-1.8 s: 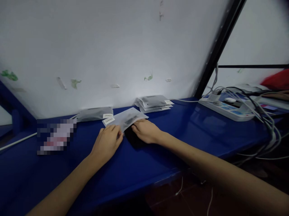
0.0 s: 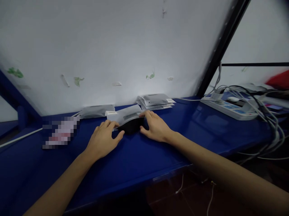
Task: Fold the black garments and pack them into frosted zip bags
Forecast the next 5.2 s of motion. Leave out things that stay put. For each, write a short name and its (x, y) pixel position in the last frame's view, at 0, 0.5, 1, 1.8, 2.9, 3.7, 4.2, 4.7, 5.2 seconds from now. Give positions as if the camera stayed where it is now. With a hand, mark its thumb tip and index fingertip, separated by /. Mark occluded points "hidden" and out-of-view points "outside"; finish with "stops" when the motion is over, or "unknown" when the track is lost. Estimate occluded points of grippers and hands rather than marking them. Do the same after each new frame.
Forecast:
frosted zip bag: (125, 115) (128, 116) (129, 119) (130, 121) (129, 118) (129, 137) (128, 143) (125, 154) (96, 106)
left hand: (121, 131)/(119, 127) (123, 131)/(116, 127) (118, 130)/(118, 125) (126, 140)/(129, 134) (123, 127)/(126, 130) (144, 143)/(143, 125) (147, 147)/(142, 128) (123, 124)/(119, 128) (92, 103)/(86, 103)
right hand: (142, 126)/(139, 117) (145, 123)/(141, 118) (148, 122)/(144, 120) (153, 118)/(150, 116) (146, 120)/(145, 120) (151, 117)/(148, 115) (156, 115)/(154, 117) (156, 116)/(155, 119) (157, 115)/(156, 119)

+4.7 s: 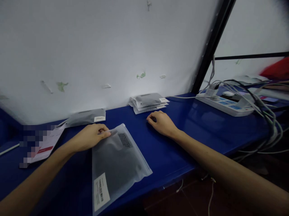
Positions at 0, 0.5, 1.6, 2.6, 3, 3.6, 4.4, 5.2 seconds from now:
frosted zip bag: (116, 165) (84, 113) stops
frosted zip bag: (149, 99) (149, 99) (149, 99) (148, 100) (148, 102) (124, 134) (132, 149) (132, 149)
black garment: hidden hidden hidden hidden hidden (124, 134) (133, 149) (133, 148)
left hand: (112, 131)/(109, 135) (78, 110)/(72, 111) (115, 132)/(116, 127) (115, 133)/(116, 129) (115, 134)/(117, 129) (119, 133)/(122, 125) (137, 150)/(136, 130) (139, 149)/(135, 131)
right hand: (148, 119)/(148, 122) (149, 118)/(149, 122) (153, 119)/(156, 118) (157, 108)/(161, 100) (161, 107)/(162, 101) (128, 133)/(126, 129) (137, 118)/(140, 123) (138, 124)/(141, 128)

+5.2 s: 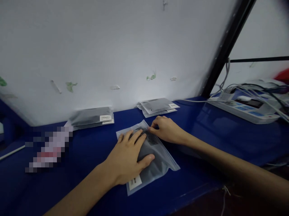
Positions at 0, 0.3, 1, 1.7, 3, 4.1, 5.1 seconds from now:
frosted zip bag: (144, 155) (139, 155) (132, 154) (134, 153) (140, 154) (111, 154) (81, 156)
black garment: (145, 154) (142, 153) (137, 153) (137, 154) (143, 152) (153, 131) (158, 126)
left hand: (153, 156)/(147, 135) (151, 152)/(144, 134) (140, 152)/(139, 134) (140, 149)/(138, 134) (144, 146)/(140, 128) (123, 137)/(122, 137) (144, 151)/(145, 145)
right hand: (149, 128)/(152, 132) (163, 151)/(170, 158) (147, 126)/(148, 123) (148, 128)/(147, 124) (143, 135)/(148, 137) (144, 139)/(152, 136) (168, 106)/(169, 113)

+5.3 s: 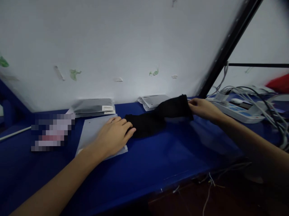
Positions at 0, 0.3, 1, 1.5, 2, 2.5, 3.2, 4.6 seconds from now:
black garment: (157, 117) (149, 124) (149, 125) (148, 125) (149, 120) (156, 134) (157, 135) (164, 137)
left hand: (135, 128)/(132, 130) (129, 127)/(129, 128) (123, 124)/(119, 130) (119, 123)/(120, 123) (114, 117)/(115, 118) (120, 161)/(128, 157) (124, 170)/(132, 160) (144, 131)/(145, 125)
right hand: (185, 105)/(187, 108) (176, 115)/(175, 114) (177, 113)/(180, 114) (172, 109)/(172, 110) (181, 107)/(180, 106) (211, 142)/(201, 140) (209, 133)/(200, 132) (189, 122)/(180, 117)

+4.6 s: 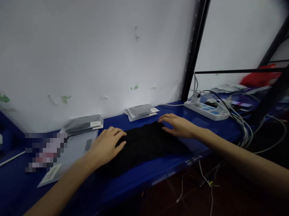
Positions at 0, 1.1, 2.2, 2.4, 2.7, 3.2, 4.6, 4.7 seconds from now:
black garment: (144, 145) (141, 149) (141, 149) (141, 149) (139, 150) (139, 148) (139, 152) (139, 152)
left hand: (124, 142)/(126, 137) (124, 133)/(124, 130) (123, 135)/(123, 130) (123, 136)/(123, 130) (121, 129)/(120, 126) (118, 128)/(118, 128) (123, 135)/(121, 138) (122, 134)/(120, 137)
right hand: (164, 129)/(158, 124) (150, 123)/(148, 121) (153, 122)/(153, 121) (153, 121)/(153, 121) (154, 118)/(152, 117) (154, 117)/(155, 118) (154, 125)/(156, 126) (154, 125)/(157, 125)

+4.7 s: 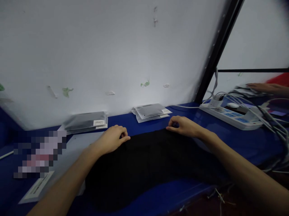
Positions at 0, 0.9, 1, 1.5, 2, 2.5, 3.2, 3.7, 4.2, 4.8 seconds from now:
black garment: (148, 159) (147, 151) (147, 151) (147, 151) (146, 152) (145, 154) (138, 141) (142, 141) stops
left hand: (130, 137)/(127, 140) (136, 141)/(131, 133) (136, 141)/(131, 133) (135, 140)/(131, 133) (134, 137)/(132, 128) (100, 197)/(106, 192) (104, 139)/(102, 143) (119, 149)/(122, 139) (119, 156)/(124, 144) (118, 154)/(122, 145)
right hand: (167, 128)/(169, 128) (170, 127)/(165, 126) (170, 128)/(166, 126) (170, 128)/(165, 126) (169, 125)/(166, 123) (210, 168)/(204, 166) (170, 121)/(167, 121) (169, 126)/(167, 125) (171, 125)/(170, 124) (173, 125)/(170, 124)

